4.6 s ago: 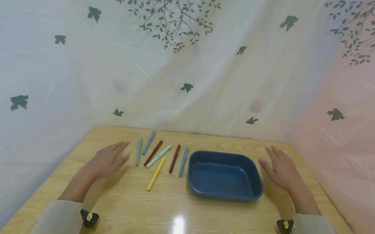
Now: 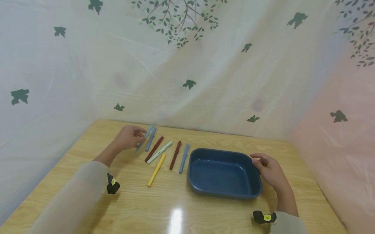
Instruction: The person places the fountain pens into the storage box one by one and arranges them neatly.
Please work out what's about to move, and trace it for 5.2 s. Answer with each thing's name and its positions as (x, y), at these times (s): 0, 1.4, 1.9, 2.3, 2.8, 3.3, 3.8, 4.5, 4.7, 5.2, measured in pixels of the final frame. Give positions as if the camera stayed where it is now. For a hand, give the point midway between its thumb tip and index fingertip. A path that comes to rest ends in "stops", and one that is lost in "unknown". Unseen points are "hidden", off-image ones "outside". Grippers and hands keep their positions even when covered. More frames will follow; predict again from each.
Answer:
grey-green fountain pen: (144, 138) (172, 138) (182, 139) (189, 138) (201, 140) (214, 146) (223, 155) (232, 169) (233, 173) (236, 176)
left hand: (146, 136) (174, 136) (183, 137) (191, 136) (203, 137) (215, 143) (225, 153) (234, 167) (235, 171) (236, 174)

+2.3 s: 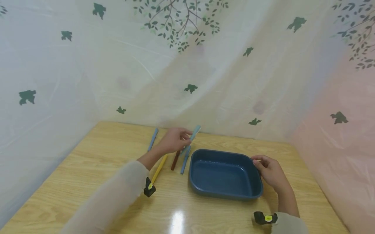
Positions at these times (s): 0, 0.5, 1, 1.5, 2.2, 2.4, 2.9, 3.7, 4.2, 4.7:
grey-green fountain pen: (190, 140) (202, 142) (215, 149) (225, 157) (234, 172) (236, 175) (238, 178) (245, 184) stops
left hand: (192, 138) (204, 139) (217, 146) (227, 156) (236, 170) (237, 173) (238, 176) (244, 183) (244, 182) (243, 180)

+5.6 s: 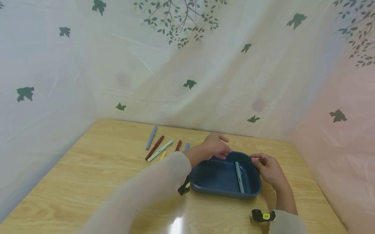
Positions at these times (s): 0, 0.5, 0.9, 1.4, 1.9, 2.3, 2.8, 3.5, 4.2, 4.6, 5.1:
left hand: (231, 147) (213, 129) (195, 124) (179, 125) (169, 130) (163, 133) (156, 132) (153, 132) (154, 135) stops

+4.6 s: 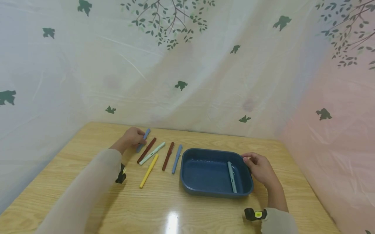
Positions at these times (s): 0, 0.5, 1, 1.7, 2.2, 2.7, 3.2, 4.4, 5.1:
blue fountain pen: (143, 140) (143, 139) (143, 134) (143, 131) (149, 133) (154, 134) (162, 136) (183, 138) (196, 147)
left hand: (146, 139) (145, 138) (144, 133) (146, 128) (151, 131) (158, 131) (164, 132) (186, 135) (200, 142)

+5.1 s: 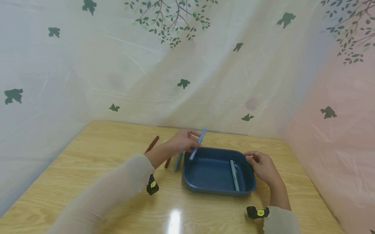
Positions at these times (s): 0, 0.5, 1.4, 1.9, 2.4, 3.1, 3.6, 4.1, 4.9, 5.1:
blue fountain pen: (198, 144) (208, 149) (219, 163) (221, 172) (223, 173) (226, 174) (228, 175) stops
left hand: (202, 140) (212, 146) (222, 161) (224, 169) (225, 171) (227, 172) (227, 173) (229, 173) (230, 173) (229, 169)

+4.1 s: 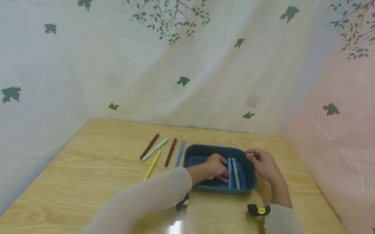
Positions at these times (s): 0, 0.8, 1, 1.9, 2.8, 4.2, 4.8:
left hand: (229, 172) (231, 171) (230, 167) (221, 149) (189, 135) (153, 141) (153, 143)

